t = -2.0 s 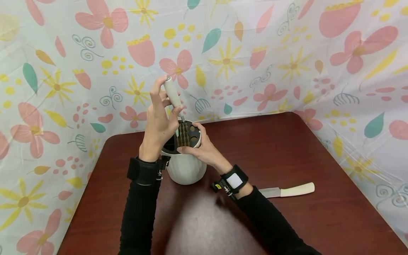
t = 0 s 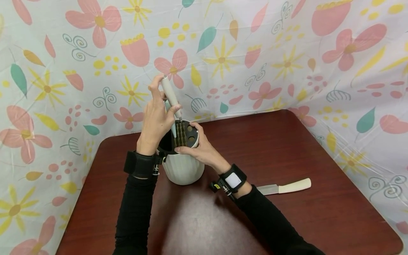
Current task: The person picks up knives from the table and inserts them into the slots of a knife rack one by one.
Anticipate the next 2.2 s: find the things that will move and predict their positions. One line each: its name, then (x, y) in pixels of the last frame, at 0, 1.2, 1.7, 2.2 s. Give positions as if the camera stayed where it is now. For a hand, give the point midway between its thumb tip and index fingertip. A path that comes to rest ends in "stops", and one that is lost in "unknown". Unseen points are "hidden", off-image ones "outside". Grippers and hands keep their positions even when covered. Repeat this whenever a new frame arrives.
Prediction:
knife with gray-white handle: (173, 101) (178, 110) (179, 112) hidden
left hand: (179, 91) (183, 100) (185, 103) unknown

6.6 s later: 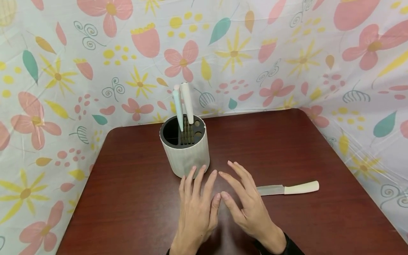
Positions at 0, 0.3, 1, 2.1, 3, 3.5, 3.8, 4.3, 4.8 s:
left hand: (224, 182) (226, 186) (230, 192) (256, 206) (269, 221) (268, 220) (268, 220) (267, 218) (266, 216)
right hand: (229, 184) (233, 185) (251, 177) (305, 166) (322, 181) (320, 190) (317, 187) (321, 180) (324, 183)

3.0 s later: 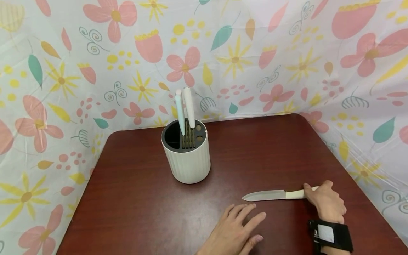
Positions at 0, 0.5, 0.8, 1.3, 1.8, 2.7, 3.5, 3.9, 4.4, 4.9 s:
knife with cream handle: (288, 195) (288, 195) (291, 200) (292, 198) (292, 195) (290, 187) (295, 173) (293, 162) (283, 153) (269, 151)
left hand: (270, 225) (269, 224) (269, 224) (268, 222) (267, 221) (259, 213) (255, 199) (252, 191) (245, 181) (248, 175)
right hand: (323, 186) (321, 195) (318, 192) (322, 185) (324, 187) (322, 174) (325, 157) (317, 147) (299, 140) (277, 141)

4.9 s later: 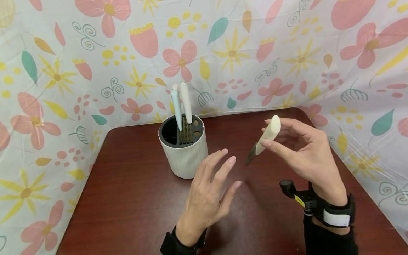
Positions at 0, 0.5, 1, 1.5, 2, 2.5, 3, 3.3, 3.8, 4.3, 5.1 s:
knife with cream handle: (261, 147) (244, 149) (229, 159) (220, 167) (217, 173) (212, 174) (202, 178) (197, 176) (183, 171) (181, 164) (178, 143)
left hand: (243, 170) (245, 169) (241, 171) (234, 175) (229, 180) (223, 180) (215, 177) (210, 175) (196, 174) (189, 170) (187, 147)
right hand: (273, 136) (247, 146) (232, 162) (224, 171) (220, 176) (216, 180) (222, 150) (218, 136) (211, 126) (208, 124) (205, 124)

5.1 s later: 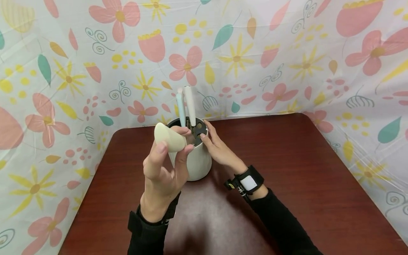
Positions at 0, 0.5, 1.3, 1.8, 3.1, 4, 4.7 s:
knife with cream handle: (180, 143) (181, 136) (184, 127) (185, 125) (189, 124) (193, 124) (191, 120)
left hand: (189, 147) (189, 136) (190, 124) (192, 121) (196, 118) (200, 117) (199, 113)

